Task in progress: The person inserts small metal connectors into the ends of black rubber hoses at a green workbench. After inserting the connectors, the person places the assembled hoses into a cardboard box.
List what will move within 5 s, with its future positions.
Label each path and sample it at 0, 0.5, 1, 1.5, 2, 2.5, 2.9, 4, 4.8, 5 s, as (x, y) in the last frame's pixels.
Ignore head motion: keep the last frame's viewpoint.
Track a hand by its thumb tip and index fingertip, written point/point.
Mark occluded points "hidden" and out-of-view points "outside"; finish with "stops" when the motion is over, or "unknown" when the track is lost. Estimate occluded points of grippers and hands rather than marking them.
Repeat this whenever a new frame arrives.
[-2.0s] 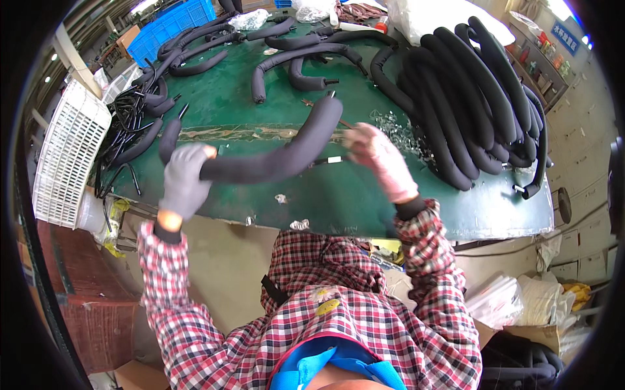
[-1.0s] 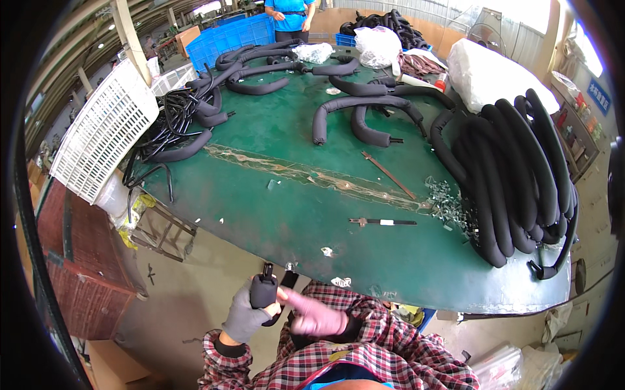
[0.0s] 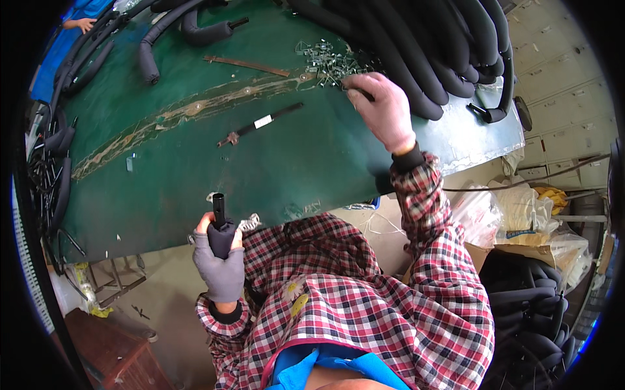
curved black foam-covered hose: (222, 236) (207, 248) (217, 265) (217, 258) (215, 270) (226, 262) (239, 258) (224, 246) (233, 256) (237, 258)
flat black tool with white tape: (262, 123) (262, 123) (262, 123) (262, 123) (262, 123) (262, 123) (262, 123) (262, 123) (254, 202) (256, 205)
small silver metal clip: hidden (330, 99) (293, 145) (253, 201) (219, 253) (230, 217) (222, 222) (221, 209) (234, 221) (240, 223)
left hand: (235, 235)/(213, 215) (219, 246)/(197, 226) (234, 262)/(204, 248) (232, 257)/(202, 243) (234, 265)/(202, 252) (242, 257)/(211, 239) (251, 254)/(222, 233) (234, 244)/(211, 213) (243, 255)/(223, 223) (248, 259)/(228, 226)
right hand: (348, 96)/(346, 87) (334, 97)/(332, 96) (233, 254)/(229, 253) (231, 247)/(220, 247) (231, 257)/(220, 256) (233, 214)/(221, 208) (220, 215)/(212, 220) (241, 137)/(237, 123) (250, 211)/(253, 204) (253, 209)/(258, 204)

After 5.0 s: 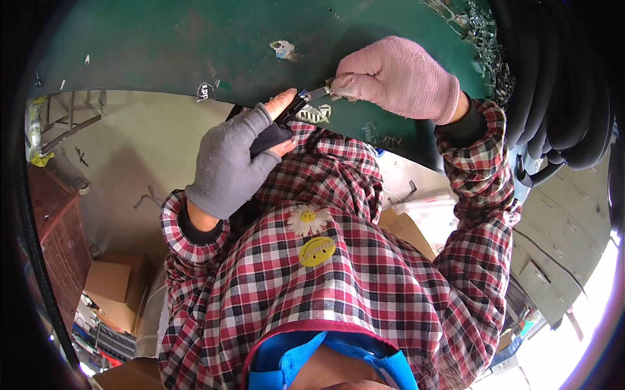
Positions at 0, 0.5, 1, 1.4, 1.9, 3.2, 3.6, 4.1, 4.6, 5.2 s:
curved black foam-covered hose: (272, 135) (282, 145) (276, 142) (270, 129) (189, 188) (208, 104) (212, 88) (207, 84) (248, 131) (252, 116)
flat black tool with white tape: (337, 88) (333, 97) (316, 103) (307, 95) (369, 16) (394, 23) stops
left hand: (283, 142)/(288, 90) (288, 151)/(299, 100) (285, 147)/(296, 97) (286, 136)/(290, 88) (172, 173)/(155, 129) (222, 83)/(211, 65) (233, 82)/(223, 67) (228, 78)/(220, 64) (266, 131)/(265, 116) (272, 120)/(272, 108)
right hand: (339, 91)/(339, 87) (338, 102)/(348, 92) (323, 97)/(334, 89) (305, 94)/(315, 83) (369, 22)/(375, 16) outside outside unknown

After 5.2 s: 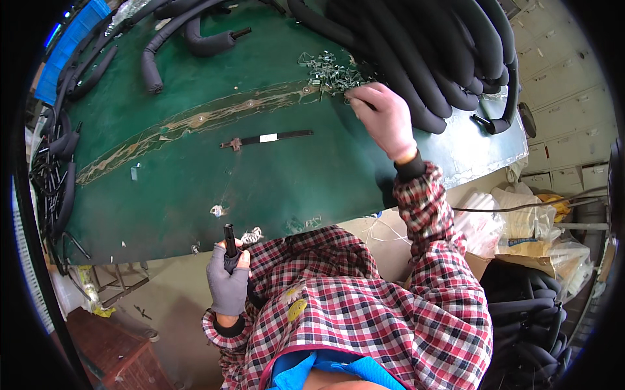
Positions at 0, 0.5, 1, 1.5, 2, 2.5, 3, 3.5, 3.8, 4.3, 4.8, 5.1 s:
curved black foam-covered hose: (231, 257) (230, 258) (232, 260) (227, 263) (236, 263) (232, 264) (240, 268) (238, 264) (250, 245) (257, 242) (241, 242) (251, 238)
flat black tool with white tape: (267, 138) (267, 138) (267, 138) (267, 138) (267, 138) (267, 138) (267, 138) (267, 138) (267, 138) (267, 138) (267, 138) (265, 154)
small silver metal clip: hidden hidden hidden (347, 102) (247, 239) (240, 246) (250, 231) (261, 213) (242, 227) (241, 222) (240, 217) (252, 220)
left hand: (246, 253)/(241, 246) (249, 252)/(235, 242) (249, 253)/(236, 245) (242, 253)/(233, 243) (250, 247)/(236, 237) (246, 252)/(234, 246) (254, 260)/(242, 249) (249, 251)/(241, 240) (256, 245)/(252, 236) (263, 244)/(255, 238) (249, 238)/(240, 224) (256, 241)/(246, 221)
right hand: (354, 102)/(351, 96) (334, 90)/(331, 86) (337, 93)/(342, 94) (352, 101)/(349, 101) (250, 235)/(243, 234) (250, 237)/(235, 243) (251, 246)/(240, 251) (264, 215)/(251, 201) (248, 221)/(233, 220) (251, 221)/(238, 224) (250, 171)/(247, 154) (276, 149)/(270, 143)

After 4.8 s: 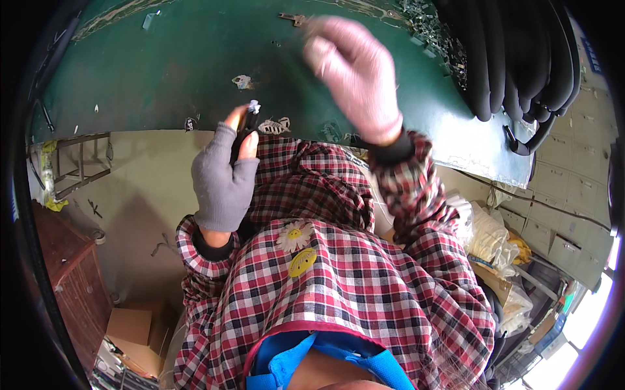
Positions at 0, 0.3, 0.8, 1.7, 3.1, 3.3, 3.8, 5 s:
curved black foam-covered hose: (242, 136) (253, 137) (254, 140) (265, 147) (192, 227) (177, 240) (190, 61) hidden
flat black tool with white tape: (296, 19) (308, 49) (299, 105) (288, 112) (288, 22) (322, 23) stops
small silver metal clip: (254, 105) (263, 116) (264, 120) hidden hidden hidden hidden hidden
left hand: (255, 135)/(250, 114) (258, 142)/(255, 114) (255, 144)/(254, 113) (256, 160)/(260, 127) (175, 221)/(179, 198) (136, 275)/(133, 235) unknown
right hand: (303, 49)/(304, 32) (324, 49)/(321, 40) (304, 108)/(308, 100) (295, 110)/(315, 100) (290, 53)/(301, 37) (247, 118)/(245, 84) (425, 122)/(447, 96) (567, 84)/(586, 93)

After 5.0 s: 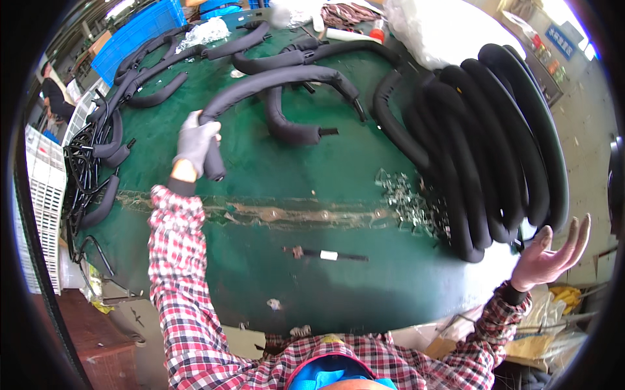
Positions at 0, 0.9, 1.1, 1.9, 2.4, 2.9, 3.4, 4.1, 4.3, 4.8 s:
curved black foam-covered hose: (273, 78) (279, 369) (292, 380) (277, 352) (262, 357) (264, 353) (283, 363) (292, 347) (297, 344) (299, 340)
small silver metal clip: hidden hidden hidden hidden (306, 313) (281, 338) (288, 337) (302, 336) (302, 338) (293, 325)
left hand: (218, 126)/(211, 115) (286, 361)/(274, 333) (295, 367)/(290, 346) (281, 338)/(277, 331) (271, 340)/(269, 334) (280, 342)/(272, 338) (295, 355)/(286, 348) (297, 347)/(289, 334) (300, 346)/(293, 333) (301, 343)/(294, 335)
right hand: (552, 227)/(574, 215) (265, 375)/(256, 363) (321, 349)/(308, 338) (377, 257)/(381, 248) (322, 318)/(322, 318) (289, 346)/(287, 345) (294, 343)/(284, 345) (309, 334)/(296, 332) (307, 338)/(294, 333) (305, 334)/(289, 329)

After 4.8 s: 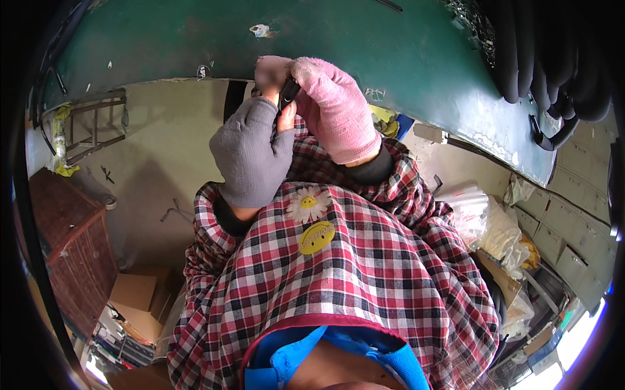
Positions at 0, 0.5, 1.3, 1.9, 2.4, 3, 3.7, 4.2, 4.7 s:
curved black foam-covered hose: (286, 97) (262, 78) (268, 86) (278, 95) (282, 92) (204, 161) (235, 175) (220, 117) (223, 136)
flat black tool with white tape: (389, 4) (389, 4) (303, 50) (296, 64) (289, 77) outside outside stops
left hand: (288, 106)/(279, 90) (264, 85)/(264, 56) (265, 100)/(264, 70) (275, 111)/(273, 78) (275, 111)/(277, 76) (163, 164)/(145, 148) (115, 185)/(107, 179) (203, 59)/(210, 51) (217, 91)/(207, 87)
right hand: (304, 67)/(275, 69) outside (313, 56)/(317, 56) (307, 69)/(324, 66) (296, 76)/(309, 72) outside (297, 145)/(259, 132) (220, 154)/(222, 133) (268, 143)/(257, 117)

